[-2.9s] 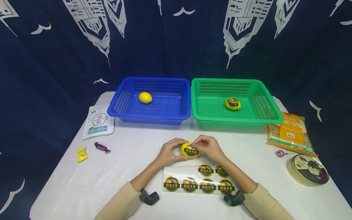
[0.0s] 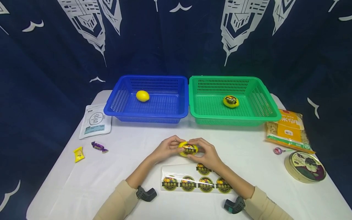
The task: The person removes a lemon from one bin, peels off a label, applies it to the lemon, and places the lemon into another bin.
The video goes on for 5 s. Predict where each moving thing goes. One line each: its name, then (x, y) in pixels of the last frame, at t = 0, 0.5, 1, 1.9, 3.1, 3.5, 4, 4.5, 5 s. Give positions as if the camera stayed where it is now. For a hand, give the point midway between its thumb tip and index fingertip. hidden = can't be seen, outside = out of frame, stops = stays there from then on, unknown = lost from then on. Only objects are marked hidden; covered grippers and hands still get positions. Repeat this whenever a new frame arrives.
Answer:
yellow lemon: (188, 149) (188, 149) (188, 149) (187, 149) (187, 149) (187, 150) (187, 146) (210, 88) (216, 86)
round black and gold sticker: (189, 149) (188, 149) (186, 148) (185, 149) (186, 149) (186, 150) (186, 145) (209, 88) (217, 85)
left hand: (187, 147) (187, 146) (191, 149) (191, 149) (190, 150) (190, 151) (190, 145) (213, 89) (222, 85)
right hand: (192, 150) (194, 150) (193, 150) (193, 145) (201, 139) (241, 119) (251, 115) stops

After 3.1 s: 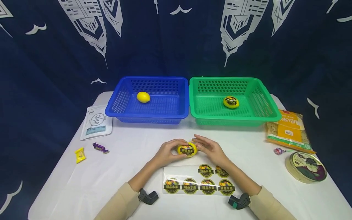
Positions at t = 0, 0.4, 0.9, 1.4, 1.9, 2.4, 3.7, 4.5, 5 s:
yellow lemon: (188, 150) (187, 150) (187, 147) (210, 89) (216, 87) (215, 97) (212, 101) stops
round black and gold sticker: (186, 150) (187, 150) (187, 146) (210, 89) (217, 86) (216, 95) (212, 99) stops
left hand: (191, 150) (191, 151) (191, 146) (213, 89) (222, 86) (221, 95) (199, 96) (134, 114) (136, 115)
right hand: (201, 140) (241, 120) (251, 116) (252, 116) (252, 116) (252, 116) (251, 117) (193, 94) (151, 77)

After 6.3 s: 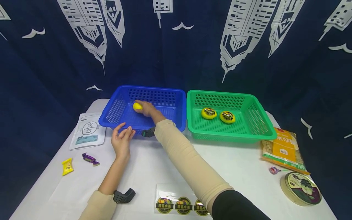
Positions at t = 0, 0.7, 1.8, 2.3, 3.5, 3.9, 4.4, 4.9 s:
yellow lemon: (139, 107) (138, 102) (192, 155) (192, 168) stops
round black and gold sticker: (201, 189) (201, 189) (201, 189) (201, 189) (201, 189) (203, 188) (203, 189) (206, 183)
left hand: (131, 125) (132, 125) (132, 125) (132, 125) (186, 184) (185, 183) (185, 182) (182, 173)
right hand: (139, 105) (139, 100) (194, 155) (195, 168) (210, 177) (206, 181) (206, 182) (213, 178)

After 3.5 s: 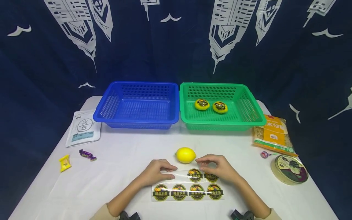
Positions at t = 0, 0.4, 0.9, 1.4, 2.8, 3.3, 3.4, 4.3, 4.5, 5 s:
round black and gold sticker: (195, 175) (196, 175) (196, 175) (198, 170) (187, 155) stops
left hand: (180, 173) (180, 172) (179, 171) (176, 163) (187, 155) (187, 154) (187, 154) (187, 154) (186, 154) (186, 151)
right hand: (202, 165) (199, 169) (199, 169) (206, 166) (191, 149) (189, 148) (190, 147) (190, 155) stops

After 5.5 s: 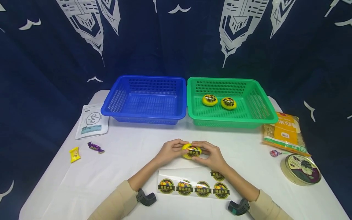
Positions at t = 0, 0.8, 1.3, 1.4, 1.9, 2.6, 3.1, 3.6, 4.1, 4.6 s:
yellow lemon: (191, 151) (191, 150) (191, 151) (191, 150) (190, 151) (190, 151) (190, 151) (190, 152) (209, 105) (223, 101)
round black and gold sticker: (193, 152) (191, 150) (191, 151) (190, 150) (188, 151) (190, 151) (190, 151) (190, 153) (208, 105) (223, 101)
left hand: (192, 148) (194, 150) (195, 151) (195, 150) (195, 151) (195, 151) (194, 151) (194, 153) (214, 106) (229, 102)
right hand: (197, 152) (200, 150) (197, 151) (198, 150) (198, 148) (198, 149) (216, 133) (248, 119) stops

